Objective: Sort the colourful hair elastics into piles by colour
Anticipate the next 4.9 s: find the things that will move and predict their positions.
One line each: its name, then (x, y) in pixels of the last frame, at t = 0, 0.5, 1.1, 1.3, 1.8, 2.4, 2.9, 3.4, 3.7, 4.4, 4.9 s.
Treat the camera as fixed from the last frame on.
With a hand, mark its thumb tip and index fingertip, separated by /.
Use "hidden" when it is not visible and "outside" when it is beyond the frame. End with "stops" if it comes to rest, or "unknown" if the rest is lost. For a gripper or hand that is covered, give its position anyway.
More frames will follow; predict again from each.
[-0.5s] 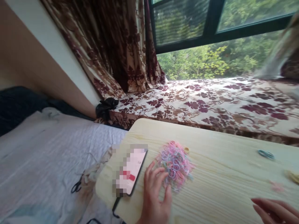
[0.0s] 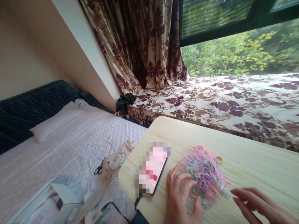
purple hair elastic: (202, 184) (202, 184) (202, 184) (202, 184) (207, 174) outside hidden hidden hidden hidden hidden

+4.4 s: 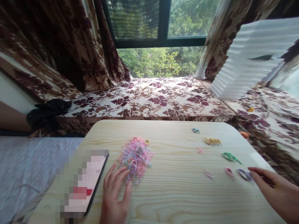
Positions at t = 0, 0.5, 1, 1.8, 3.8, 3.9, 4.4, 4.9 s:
purple hair elastic: hidden hidden (133, 168) (148, 166) hidden hidden hidden hidden

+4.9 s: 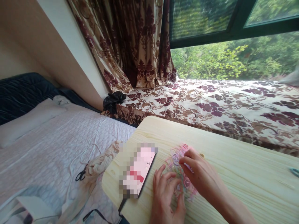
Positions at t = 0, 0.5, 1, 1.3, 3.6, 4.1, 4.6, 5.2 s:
purple hair elastic: (179, 161) (182, 164) (205, 178) (239, 207) hidden hidden hidden hidden
left hand: (175, 191)/(182, 181) (175, 190)/(181, 181) (177, 190)/(183, 182) (177, 191)/(182, 183) (176, 192)/(182, 183) (185, 196)/(191, 184) (178, 195)/(186, 182) (178, 193)/(185, 183)
right hand: (181, 162)/(180, 168) (184, 163)/(181, 166) (208, 177)/(201, 176) (240, 202)/(231, 203) (202, 197)/(193, 182) unknown

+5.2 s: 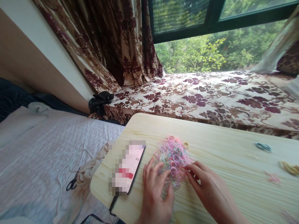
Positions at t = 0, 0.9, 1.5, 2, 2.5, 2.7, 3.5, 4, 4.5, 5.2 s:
dusty pink hair elastic: (183, 169) (188, 173) (212, 181) outside outside outside outside outside stops
right hand: (185, 170)/(182, 172) (191, 170)/(188, 174) (216, 178)/(211, 182) outside/(279, 220) outside outside outside outside (204, 194)/(198, 190) (177, 157)/(175, 158)

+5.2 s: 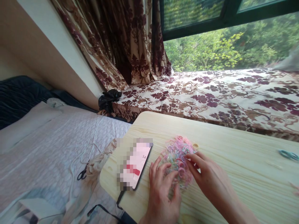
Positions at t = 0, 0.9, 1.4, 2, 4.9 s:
purple hair elastic: (185, 158) (191, 163) (201, 174) (257, 205) hidden
left hand: (171, 181)/(179, 171) (171, 181)/(179, 174) (171, 180)/(178, 173) (173, 180)/(180, 175) (173, 175)/(177, 172)
right hand: (186, 159)/(183, 159) (192, 161)/(187, 164) (202, 170)/(197, 171) (258, 202)/(247, 197) unknown

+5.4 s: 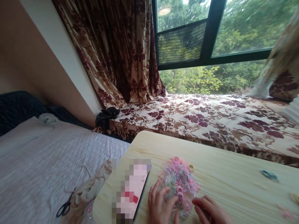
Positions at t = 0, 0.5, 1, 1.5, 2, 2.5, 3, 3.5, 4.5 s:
thin pink rubber band: hidden hidden hidden hidden (193, 198) (201, 199) (201, 200) (216, 212) outside

